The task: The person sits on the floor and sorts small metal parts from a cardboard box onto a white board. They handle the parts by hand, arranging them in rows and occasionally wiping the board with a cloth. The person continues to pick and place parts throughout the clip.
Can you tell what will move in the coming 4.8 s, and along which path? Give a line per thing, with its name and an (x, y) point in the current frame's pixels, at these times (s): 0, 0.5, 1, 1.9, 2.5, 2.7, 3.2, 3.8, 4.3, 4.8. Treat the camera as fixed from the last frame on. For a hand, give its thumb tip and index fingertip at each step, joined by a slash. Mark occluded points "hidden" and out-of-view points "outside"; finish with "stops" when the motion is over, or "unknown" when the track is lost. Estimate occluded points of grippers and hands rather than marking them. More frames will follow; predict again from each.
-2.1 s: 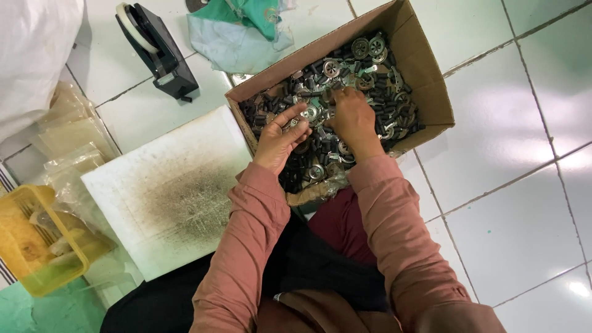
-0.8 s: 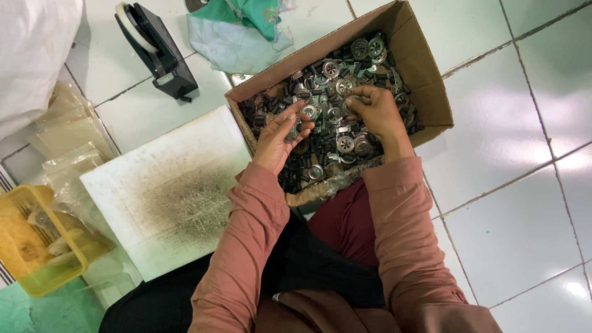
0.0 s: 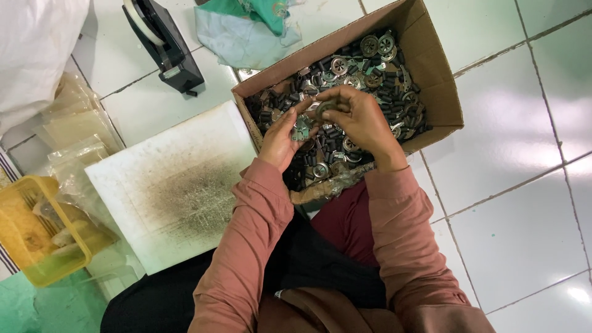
left hand: (293, 108)/(307, 100) (306, 117)/(310, 106) (301, 116)/(309, 102) (305, 115)/(312, 102) (301, 114)/(307, 100) (299, 112)/(307, 100) (294, 104)/(303, 97) (299, 109)/(307, 101) (299, 111)/(306, 109) (308, 115)/(314, 109)
right hand: (325, 115)/(318, 97) (360, 98)/(359, 82) (347, 132)/(352, 114) (343, 131)/(339, 118) (344, 115)/(342, 108) (344, 108)/(345, 101) (315, 118)/(305, 109) (313, 121)/(305, 105) (309, 105)/(309, 100) (328, 90)/(326, 87)

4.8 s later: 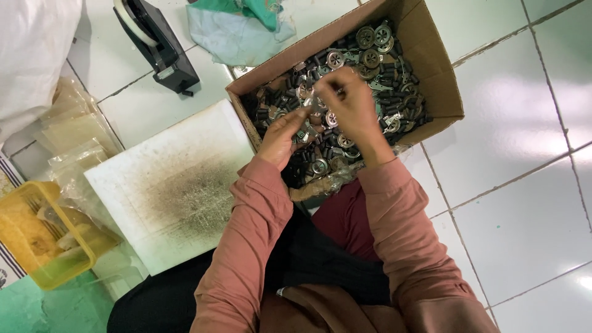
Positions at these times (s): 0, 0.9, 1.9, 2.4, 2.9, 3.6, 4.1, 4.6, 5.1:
bunch of small flat metal clips: (302, 132) (296, 128) (294, 126) (293, 125) (290, 125) (290, 124) (288, 125) (291, 171) (273, 191)
left hand: (305, 114)/(311, 107) (291, 108)/(304, 97) (288, 107)/(301, 97) (287, 107)/(301, 96) (279, 105)/(294, 90) (275, 106)/(291, 88) (277, 109)/(290, 94) (277, 155)/(289, 139) (257, 179)/(270, 162)
right hand: (322, 87)/(320, 84) (337, 118)/(336, 104) (314, 100)/(328, 82) (348, 97)/(347, 91) (313, 122)/(319, 95) (315, 119)/(312, 112) (332, 100)/(335, 95) (345, 100)/(348, 96) (347, 112)/(352, 96)

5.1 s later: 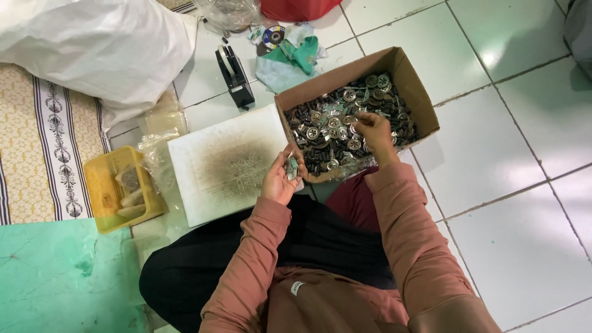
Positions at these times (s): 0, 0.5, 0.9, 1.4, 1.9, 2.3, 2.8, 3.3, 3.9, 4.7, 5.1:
bunch of small flat metal clips: (291, 167) (301, 154) (301, 152) (299, 151) (297, 150) (295, 148) (280, 153) (228, 159) (234, 165) (239, 166) (239, 166)
left hand: (281, 153)/(292, 145) (287, 138)/(302, 131) (287, 136)/(305, 128) (286, 135)/(304, 126) (285, 135)/(301, 126) (283, 135)/(298, 125) (280, 152)/(277, 135) (206, 152)/(213, 135) (232, 170)/(228, 152) (236, 171)/(225, 157) (225, 166)/(221, 154)
right hand: (353, 123)/(357, 114) (334, 122)/(332, 110) (331, 119)/(329, 106) (334, 123)/(335, 111) (341, 125)/(339, 120) (342, 116)/(344, 111) (321, 128)/(322, 123) (236, 153)/(230, 148) (239, 161)/(225, 155) (241, 150)/(240, 146) (238, 151)/(237, 142)

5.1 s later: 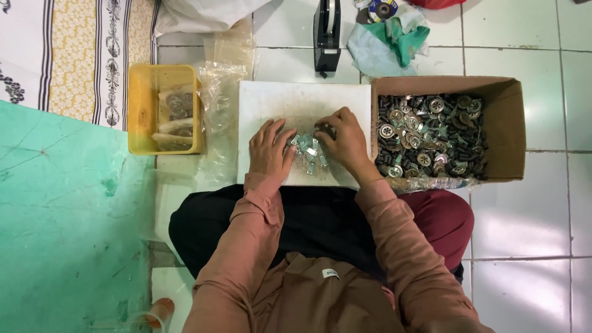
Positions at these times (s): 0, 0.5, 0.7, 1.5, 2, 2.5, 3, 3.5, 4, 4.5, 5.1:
left hand: (296, 146)/(296, 131) (293, 142)/(295, 130) (293, 143)/(295, 131) (293, 145)/(296, 134) (295, 144)/(297, 134) (294, 144)/(296, 132) (287, 142)/(287, 133) (287, 139)/(281, 137) (289, 139)/(282, 141) (287, 143)/(284, 142) (284, 141)/(283, 139)
right hand: (317, 135)/(319, 124) (325, 122)/(326, 118) (326, 123)/(326, 114) (307, 144)/(308, 140) (320, 122)/(319, 126) (313, 148)/(315, 135) (313, 132)/(316, 127) (300, 146)/(305, 139) (315, 118)/(313, 114) (311, 126)/(310, 120) (297, 136)/(294, 129)

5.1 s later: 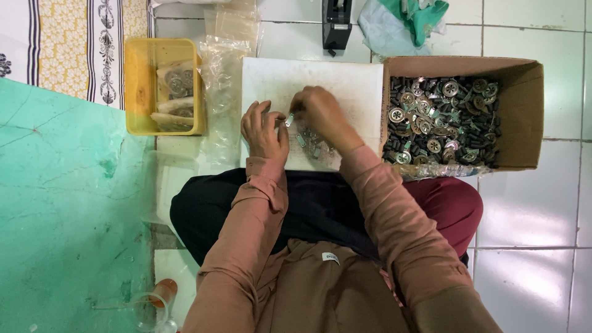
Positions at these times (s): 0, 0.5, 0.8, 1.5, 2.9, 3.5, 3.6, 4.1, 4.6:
left hand: (283, 122)/(282, 120) (291, 121)/(286, 119) (291, 121)/(289, 119) (297, 128)/(301, 117) (302, 135)/(300, 129) (301, 134)/(298, 130) (300, 133)/(298, 130) (300, 130)/(294, 129) (298, 124)/(287, 126)
right hand: (296, 118)/(294, 111) (311, 107)/(306, 102) (310, 107)/(307, 98) (323, 105)/(318, 95) (338, 123)/(339, 120) (328, 123)/(331, 121) (329, 127)/(334, 123) (320, 128)/(332, 125) (307, 131)/(311, 122)

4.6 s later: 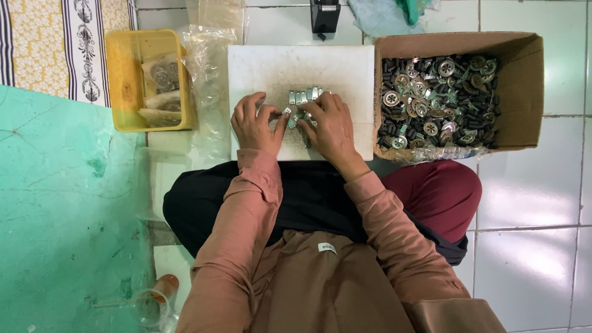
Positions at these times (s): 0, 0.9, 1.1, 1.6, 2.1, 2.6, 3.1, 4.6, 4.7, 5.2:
left hand: (288, 112)/(277, 116) (284, 114)/(278, 116) (287, 115)/(282, 117) (292, 119)/(283, 117) (292, 117)/(291, 114) (291, 116)/(290, 112) (293, 119)/(289, 114) (298, 133)/(301, 121) (304, 138)/(306, 125) (307, 140)/(305, 126)
right hand: (298, 119)/(302, 110) (299, 119)/(305, 114) (300, 114)/(305, 111) (289, 100)/(294, 94) (300, 126)/(308, 114) (303, 124)/(306, 118) (310, 108)/(310, 103) (309, 132)/(311, 128) (319, 127)/(323, 121) (324, 124)/(329, 120)

